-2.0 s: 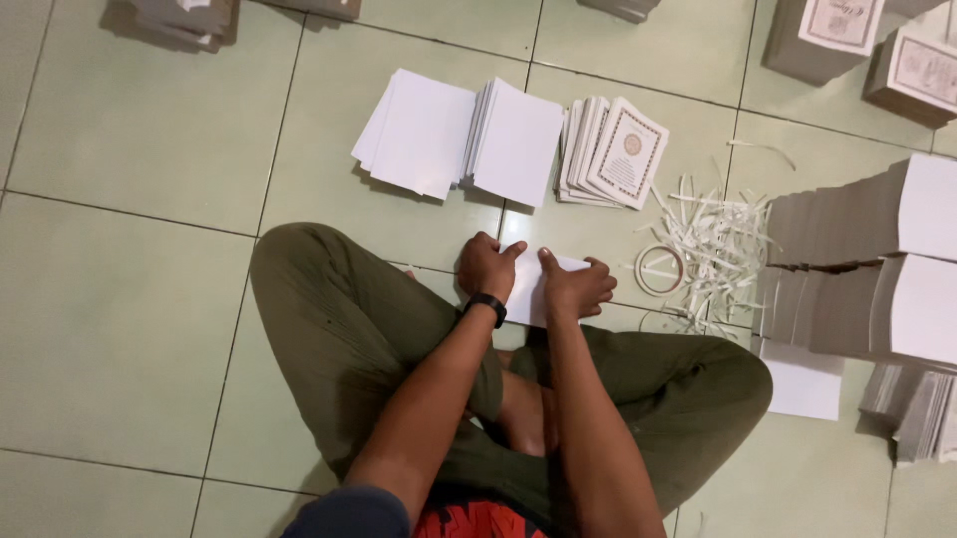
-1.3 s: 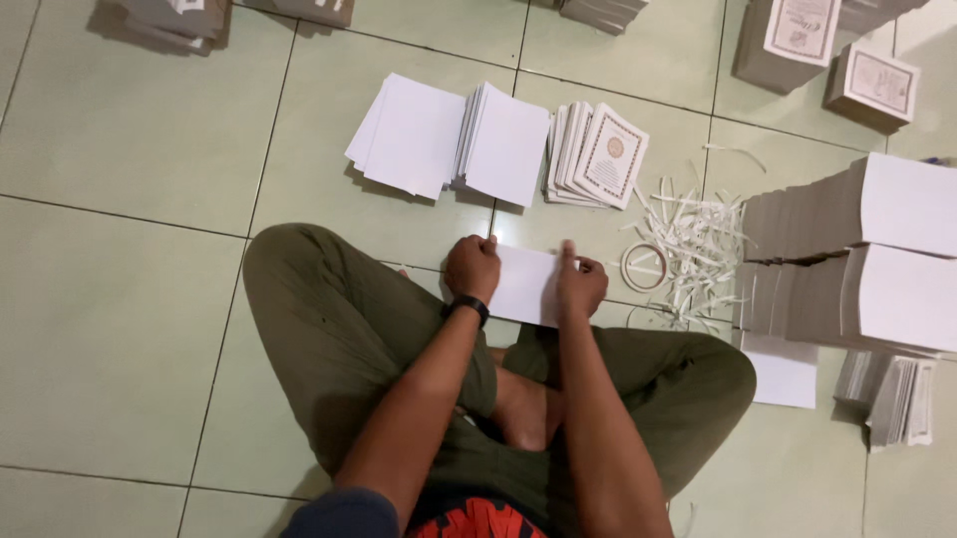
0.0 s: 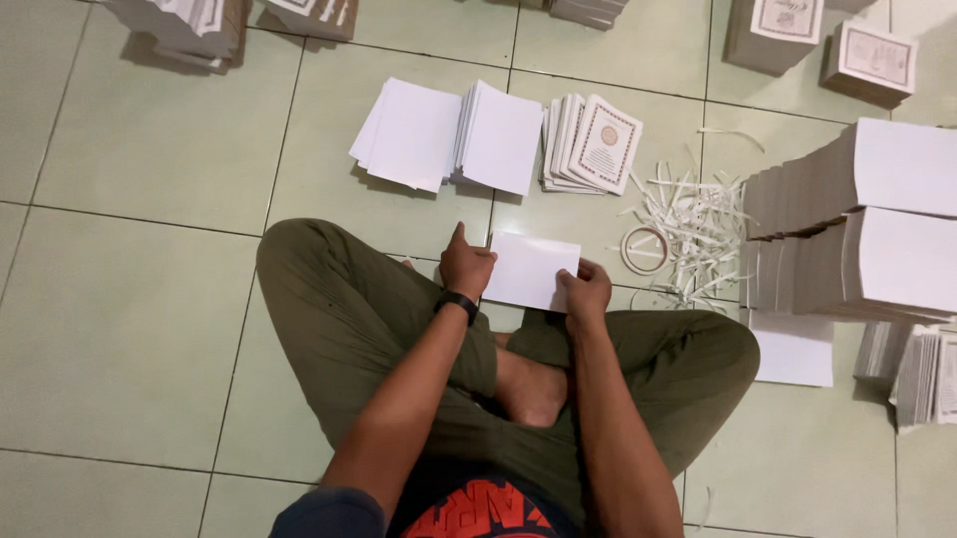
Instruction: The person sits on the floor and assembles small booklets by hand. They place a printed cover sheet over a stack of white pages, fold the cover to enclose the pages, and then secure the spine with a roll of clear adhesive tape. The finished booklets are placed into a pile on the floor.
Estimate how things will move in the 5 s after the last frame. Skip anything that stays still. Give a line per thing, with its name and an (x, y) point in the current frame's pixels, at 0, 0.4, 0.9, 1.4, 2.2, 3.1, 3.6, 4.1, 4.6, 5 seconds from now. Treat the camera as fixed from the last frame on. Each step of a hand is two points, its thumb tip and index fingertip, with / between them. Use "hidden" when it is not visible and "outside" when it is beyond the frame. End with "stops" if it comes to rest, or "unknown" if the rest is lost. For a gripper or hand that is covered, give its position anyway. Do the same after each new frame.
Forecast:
small booklet of pages: (532, 272) (553, 246) (546, 271) (554, 268) (537, 263) (539, 264) (547, 260) (527, 263) (519, 263) (519, 263)
white tape backing strip: hidden hidden hidden hidden hidden (521, 228) (561, 222) (705, 259) (689, 241) hidden
left hand: (493, 253)/(459, 224) (496, 213)/(502, 225) (535, 259)/(530, 241) (522, 249)/(511, 234) (529, 247)/(522, 220) (525, 247)/(525, 217) (522, 247)/(521, 225) (493, 243)/(477, 244) (558, 186)/(568, 175) (580, 185)/(593, 178)
right hand: (558, 267)/(578, 259) (562, 268)/(585, 253) (567, 256)/(597, 223) (591, 259)/(596, 254) (530, 226)/(530, 219) (533, 225)/(537, 228) (579, 214)/(578, 209) (735, 252)/(724, 244) (699, 234)/(697, 234) (689, 232)/(686, 234)

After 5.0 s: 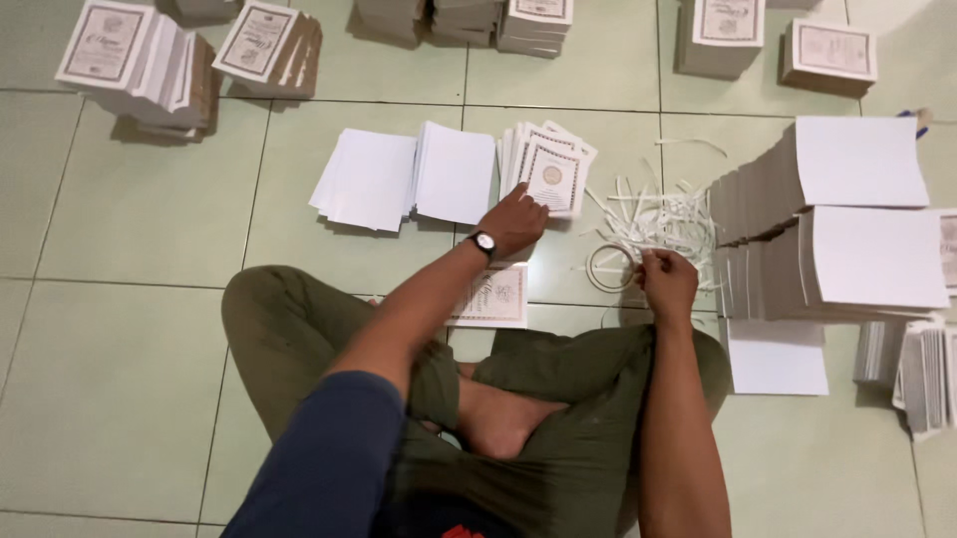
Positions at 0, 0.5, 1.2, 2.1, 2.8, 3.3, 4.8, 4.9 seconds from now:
printed sheet with gold medallion: (552, 179) (574, 215) (531, 274) (486, 333) (483, 293) (479, 283) stops
left hand: (533, 215)/(544, 207) (543, 217)/(536, 218) (515, 266)/(515, 265) (422, 291)/(436, 273) (441, 280)/(430, 272) (439, 271)/(432, 263) stops
right hand: (646, 251)/(645, 253) (622, 250)/(621, 255) (590, 269)/(589, 250) (516, 322)/(518, 305) (509, 288)/(524, 270) (506, 279)/(519, 268) stops

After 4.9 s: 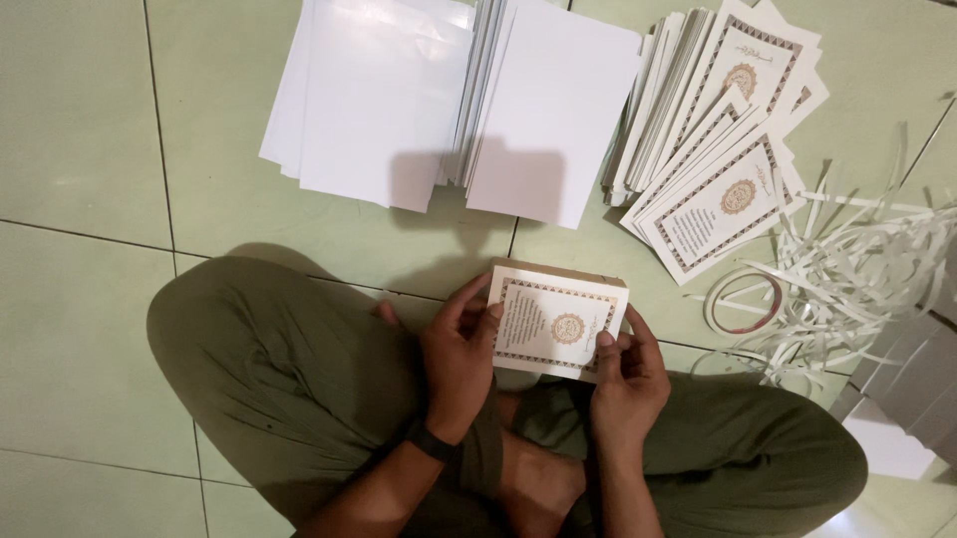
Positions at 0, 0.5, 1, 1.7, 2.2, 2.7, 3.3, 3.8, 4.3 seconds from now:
small booklet of pages: (558, 317) (558, 317) (559, 316) (557, 317) (556, 317) (557, 316) (551, 302) stops
printed sheet with gold medallion: (558, 323) (558, 325) (557, 323) (557, 322) (556, 322) (557, 321) (551, 309) stops
left hand: (496, 306)/(489, 275) (494, 307)/(487, 278) (494, 305)/(489, 279) (494, 306)/(491, 276) (493, 307)/(491, 277) (494, 308)/(490, 275) (493, 309)/(482, 271) (528, 289)/(489, 281) (504, 293)/(491, 292)
right hand: (609, 336)/(627, 311) (608, 338)/(627, 312) (608, 336)/(628, 311) (608, 335)/(627, 310) (607, 335)/(626, 308) (607, 335)/(625, 308) (599, 332)/(630, 313) (555, 284)/(625, 297) (612, 285)/(623, 294)

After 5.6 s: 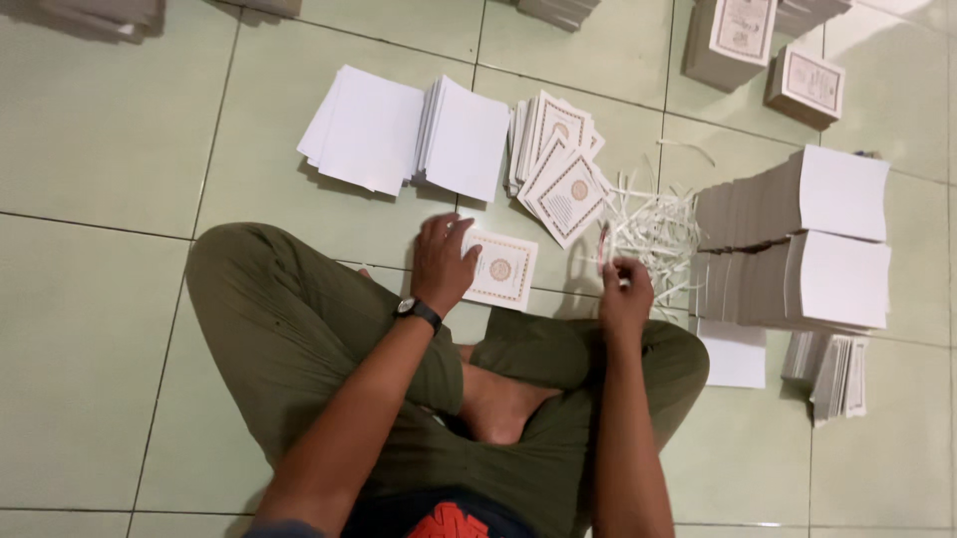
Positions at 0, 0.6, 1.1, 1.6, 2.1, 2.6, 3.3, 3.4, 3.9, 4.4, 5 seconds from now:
roll of adhesive tape: (606, 251) (544, 339) (543, 357) (543, 327) (561, 272) (549, 265) stops
left hand: (479, 249)/(471, 222) (517, 326)/(522, 309) (504, 350)/(516, 335) (497, 315)/(497, 308) (464, 226)/(462, 224) (459, 225)/(456, 223) stops
right hand: (610, 266)/(614, 265) (578, 364)/(570, 349) (565, 382)/(545, 361) (538, 344)/(535, 323) (551, 252)/(551, 252) (540, 244)/(540, 247) (539, 239)/(541, 244) stops

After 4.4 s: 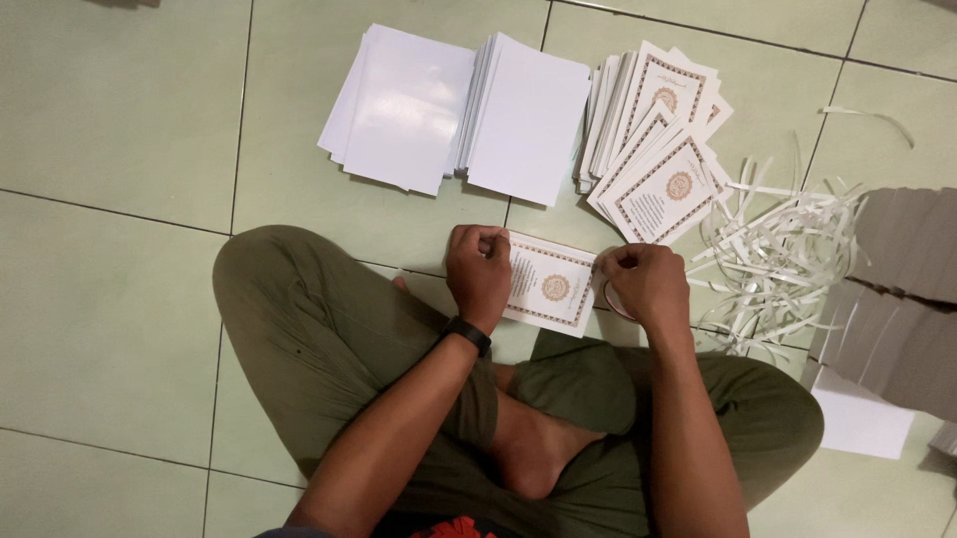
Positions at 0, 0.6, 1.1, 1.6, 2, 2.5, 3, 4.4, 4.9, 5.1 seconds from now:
small booklet of pages: (546, 282) (547, 283) (548, 283) (549, 286) (542, 285) (545, 284) (544, 287) (529, 311) stops
printed sheet with gold medallion: (546, 282) (547, 283) (548, 283) (549, 286) (542, 285) (545, 284) (544, 287) (529, 311) stops
roll of adhesive tape: (615, 297) (616, 298) (616, 298) (615, 300) (620, 298) (626, 295) (623, 294) (601, 364) (601, 362) (594, 359)
left hand: (498, 237)/(501, 235) (500, 236)/(501, 236) (500, 236)/(501, 236) (503, 240)/(494, 234) (482, 236)/(478, 228) (515, 235)/(499, 233) (515, 238)/(499, 236) (588, 399)/(582, 370) (578, 396)/(584, 380) (558, 392)/(568, 380)
right hand: (608, 264)/(609, 268) (607, 261)/(608, 266) (611, 261)/(611, 263) (614, 266)/(612, 267) (608, 270)/(626, 272) (610, 270)/(614, 262) (615, 268)/(617, 258) (678, 371)/(646, 331) (655, 388)/(624, 344) (645, 380)/(617, 344)

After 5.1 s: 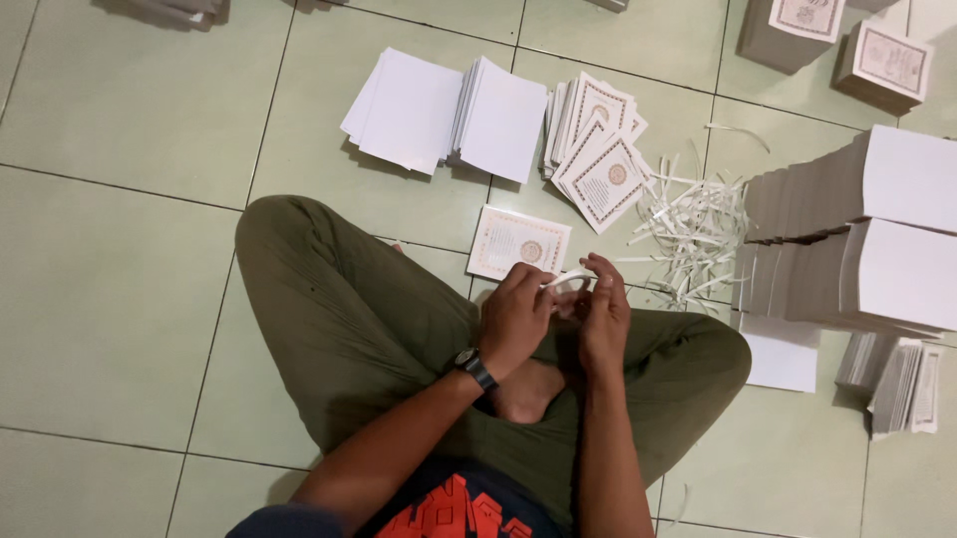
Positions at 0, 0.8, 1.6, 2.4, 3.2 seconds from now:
roll of adhesive tape: (570, 282) (658, 256) stops
left hand: (547, 286)/(554, 278) (503, 214)/(478, 199) (517, 205)/(480, 213) (492, 210)/(473, 203) (479, 213)/(478, 211)
right hand: (611, 277)/(587, 261) (640, 245)/(672, 236) (542, 214)/(569, 237) (563, 228)/(569, 240) (560, 241)/(571, 229)

